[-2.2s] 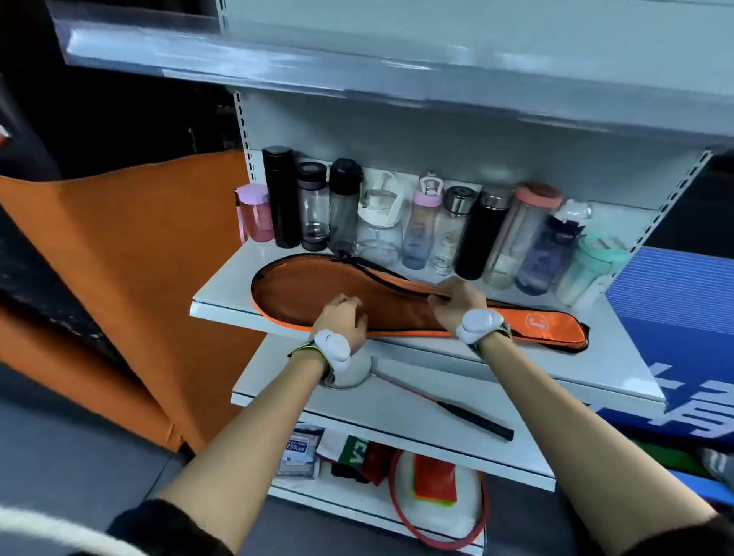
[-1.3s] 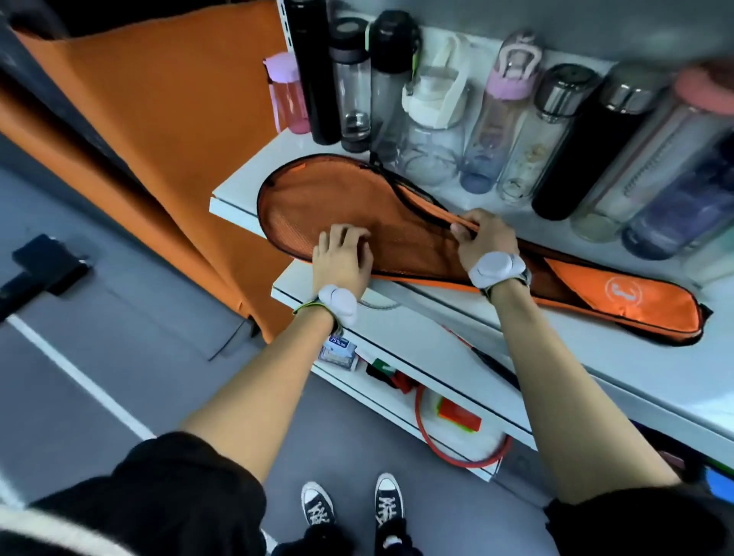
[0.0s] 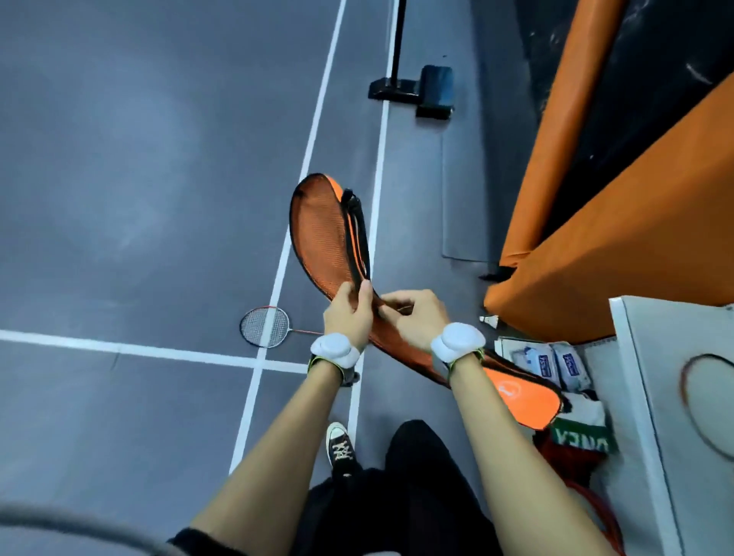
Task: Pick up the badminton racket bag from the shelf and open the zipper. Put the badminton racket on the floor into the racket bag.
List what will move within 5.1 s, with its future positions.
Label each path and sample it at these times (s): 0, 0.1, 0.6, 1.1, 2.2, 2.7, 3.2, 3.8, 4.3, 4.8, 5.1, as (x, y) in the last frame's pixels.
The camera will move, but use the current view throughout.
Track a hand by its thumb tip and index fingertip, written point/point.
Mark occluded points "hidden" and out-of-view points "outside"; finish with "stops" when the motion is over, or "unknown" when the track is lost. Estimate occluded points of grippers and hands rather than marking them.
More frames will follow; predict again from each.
orange mesh racket bag: (384, 321) (356, 321) (300, 319) (257, 327) (252, 347) (251, 352) (252, 353) (248, 351) (262, 356) (269, 353) (269, 354)
orange and white badminton racket: (298, 331) (298, 331) (298, 331) (298, 331) (298, 331) (294, 329) (295, 326) (289, 326) (282, 343) (274, 340) (274, 339)
left hand: (366, 280)/(358, 307) (339, 286)/(333, 309) (281, 304)/(285, 316) (230, 326)/(230, 335) (246, 347)/(234, 338) (244, 349)/(237, 339) (243, 349)/(235, 340) (237, 345)/(230, 338) (256, 342)/(254, 334) stops
right hand: (382, 311)/(374, 306) (358, 316)/(351, 310) (314, 307)/(321, 303) (278, 314)/(282, 311) (268, 340)/(267, 337) (282, 329)/(287, 323) (289, 325)/(291, 325) (282, 325)/(281, 329) (275, 342)/(274, 344) (268, 341)/(267, 339) (281, 344)/(280, 341)

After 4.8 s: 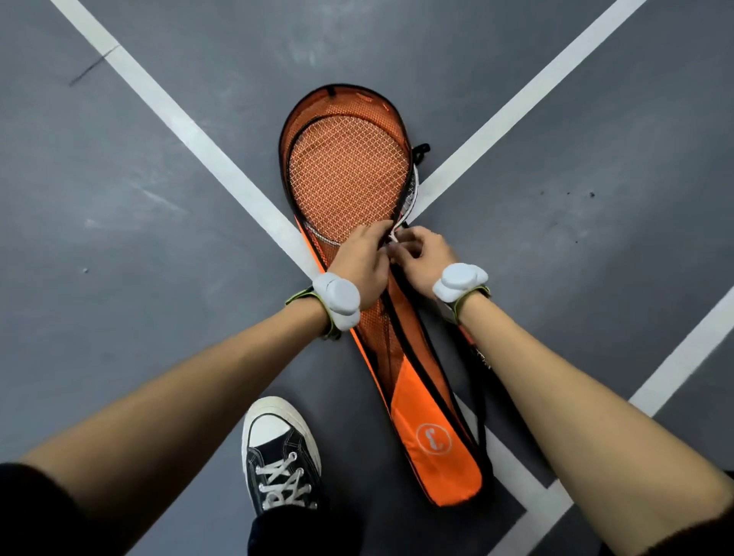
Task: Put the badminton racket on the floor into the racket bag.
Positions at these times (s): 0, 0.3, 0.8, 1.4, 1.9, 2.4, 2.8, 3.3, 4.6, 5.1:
orange mesh racket bag: (373, 281) (372, 283) (380, 278) (372, 264) (374, 241) (378, 223) (382, 227) (386, 233) (385, 227) (380, 227)
orange and white badminton racket: (407, 254) (406, 252) (388, 232) (383, 230) (376, 207) (380, 184) (383, 188) (382, 196) (381, 196) (370, 200)
left hand: (382, 249)/(387, 221) (374, 240)/(378, 209) (391, 242)/(401, 212) (398, 310)/(374, 292) (397, 308)/(391, 317) (392, 298)/(391, 270) (418, 363)/(432, 353) (424, 361)/(435, 355) (376, 277)/(407, 256) (374, 270)/(401, 258)
right hand: (392, 247)/(391, 240) (415, 277)/(418, 267) (413, 291)/(411, 288) (444, 332)/(441, 324) (420, 353)/(430, 349) (432, 322)/(430, 316) (436, 325)/(437, 316) (431, 340)/(457, 327) (419, 330)/(436, 329) (427, 329)/(444, 329)

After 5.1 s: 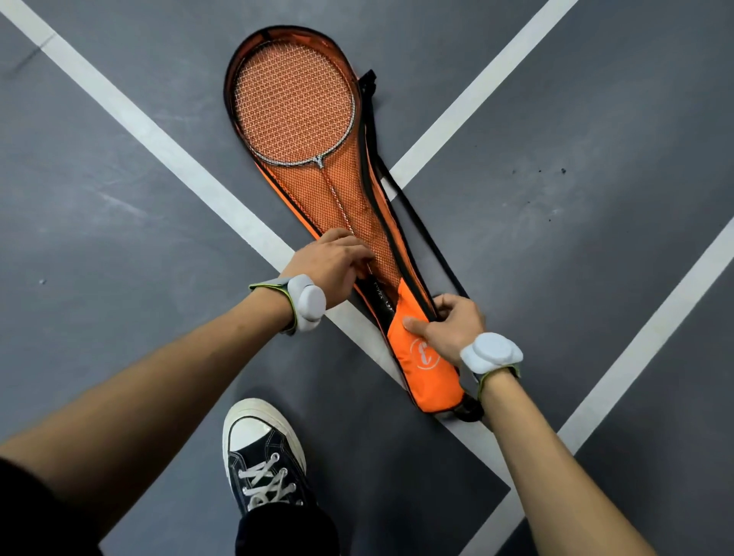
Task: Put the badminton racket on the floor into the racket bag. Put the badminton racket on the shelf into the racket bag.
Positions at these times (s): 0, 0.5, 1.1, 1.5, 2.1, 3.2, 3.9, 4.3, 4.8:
orange mesh racket bag: (350, 218) (348, 218) (359, 203) (476, 102) hidden hidden hidden hidden hidden
orange and white badminton racket: (334, 191) (334, 191) (341, 170) outside hidden hidden hidden hidden hidden
left hand: (346, 263)/(373, 248) (320, 227)/(312, 198) (339, 199)/(336, 198) outside/(463, 42) unknown
right hand: (404, 319)/(421, 318) (373, 226)/(395, 220) (384, 215)/(399, 216) (530, 135)/(572, 135) unknown

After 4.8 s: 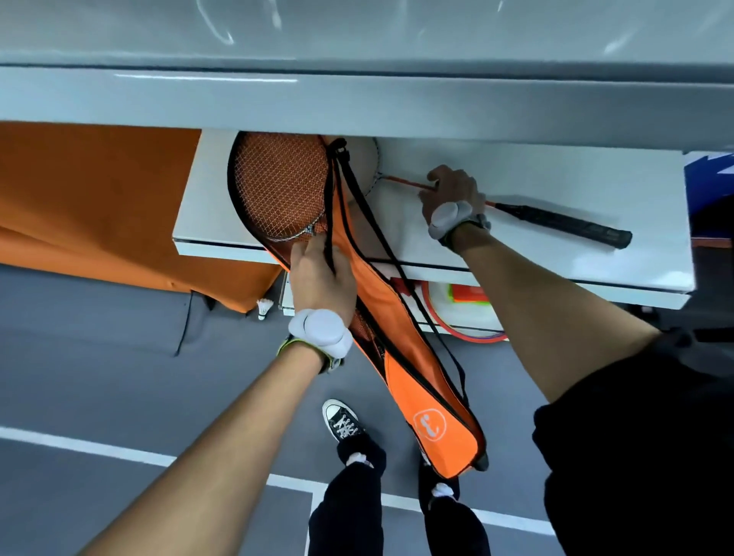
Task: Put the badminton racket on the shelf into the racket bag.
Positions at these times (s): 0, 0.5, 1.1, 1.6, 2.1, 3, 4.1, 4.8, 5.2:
orange mesh racket bag: (358, 296) (356, 296) (400, 321) (425, 320) (449, 342) (465, 357) (458, 333) (443, 325) (442, 327)
orange and white badminton racket: (326, 252) (323, 254) (377, 273) (398, 276) hidden hidden hidden hidden hidden
badminton racket with black grip: (419, 186) (427, 214) (533, 275) (519, 346) (495, 323) (480, 309) (447, 282) (445, 275) (435, 272)
left hand: (330, 249)/(330, 246) (328, 247)/(325, 236) (393, 269)/(389, 259) (424, 269)/(416, 255) (449, 293)/(451, 279) (473, 288)/(479, 277) (459, 273)/(446, 253) (482, 470)/(446, 429) (480, 472)/(451, 465)
right hand: (424, 190)/(430, 178) (440, 225)/(439, 228) (545, 288)/(528, 299) (532, 360)/(520, 367) (505, 336)/(512, 370) (502, 364)/(494, 376) (512, 422)/(495, 428) (495, 411)/(488, 421) (495, 444)/(482, 427)

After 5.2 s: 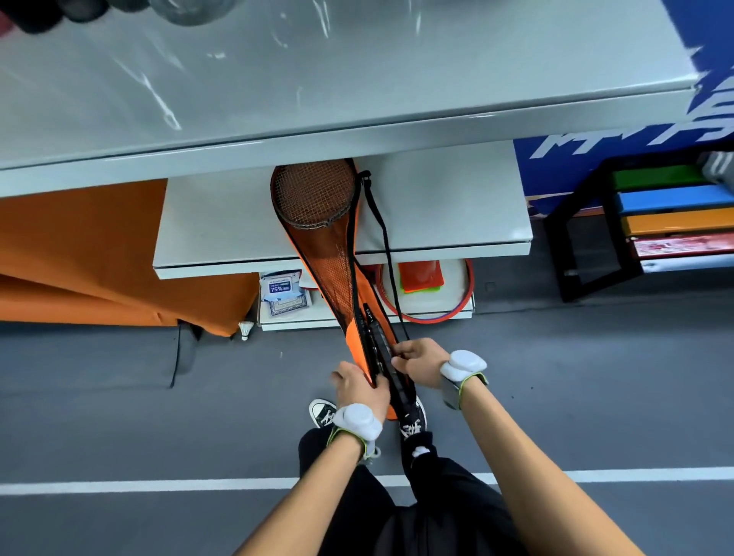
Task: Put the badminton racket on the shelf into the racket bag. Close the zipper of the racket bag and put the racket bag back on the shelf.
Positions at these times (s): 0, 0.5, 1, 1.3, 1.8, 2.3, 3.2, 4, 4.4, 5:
orange mesh racket bag: (346, 287) (350, 287) (353, 284) (355, 281) (362, 279) (356, 280) (353, 279) (355, 281) (357, 278) (350, 273)
left hand: (380, 375)/(362, 376) (392, 382)/(384, 411) (387, 384)/(398, 384) (365, 352)/(378, 341) (354, 229)/(347, 206) (347, 228)/(338, 207) (345, 229)/(341, 208) (348, 229)/(342, 209) (349, 226)/(342, 207) (362, 282)/(323, 277)
right hand: (396, 361)/(392, 355) (388, 361)/(399, 357) (412, 355)/(399, 348) (393, 335)/(420, 341) (398, 335)/(403, 348) (389, 267)/(388, 263) (370, 190)/(368, 185) (376, 222)/(372, 223) (383, 253)/(382, 250) (382, 253)/(377, 251)

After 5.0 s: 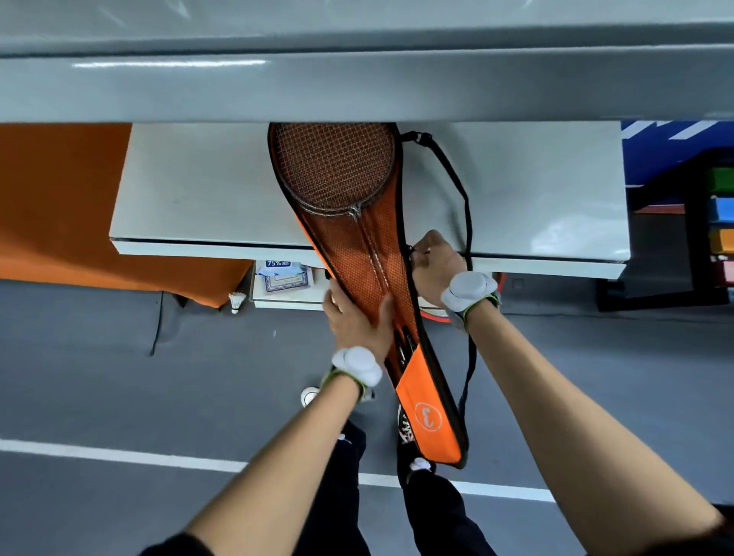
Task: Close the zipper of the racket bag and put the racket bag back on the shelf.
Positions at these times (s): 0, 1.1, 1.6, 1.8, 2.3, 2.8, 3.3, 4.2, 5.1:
orange mesh racket bag: (374, 281) (386, 322) (402, 327) (409, 326) (435, 320) (456, 321) (479, 318) (447, 295) (435, 246)
badminton racket with black grip: (367, 243) (383, 249) (400, 258) (405, 260) (436, 253) (454, 262) (474, 266) (451, 261) (423, 218)
left hand: (391, 297)/(336, 280) (396, 330)/(374, 329) (419, 391)/(406, 391) (430, 400)/(409, 388) (438, 392)/(393, 373) (474, 448)/(444, 434) (521, 447)/(465, 439) (438, 313)/(408, 300) (381, 239)/(344, 194)
right hand: (421, 257)/(416, 255) (442, 363)/(431, 351) (456, 354)/(450, 341) (486, 383)/(462, 367) (517, 464)/(490, 461) (535, 493)/(525, 483) outside (438, 406)/(485, 370) (486, 332)/(525, 291)

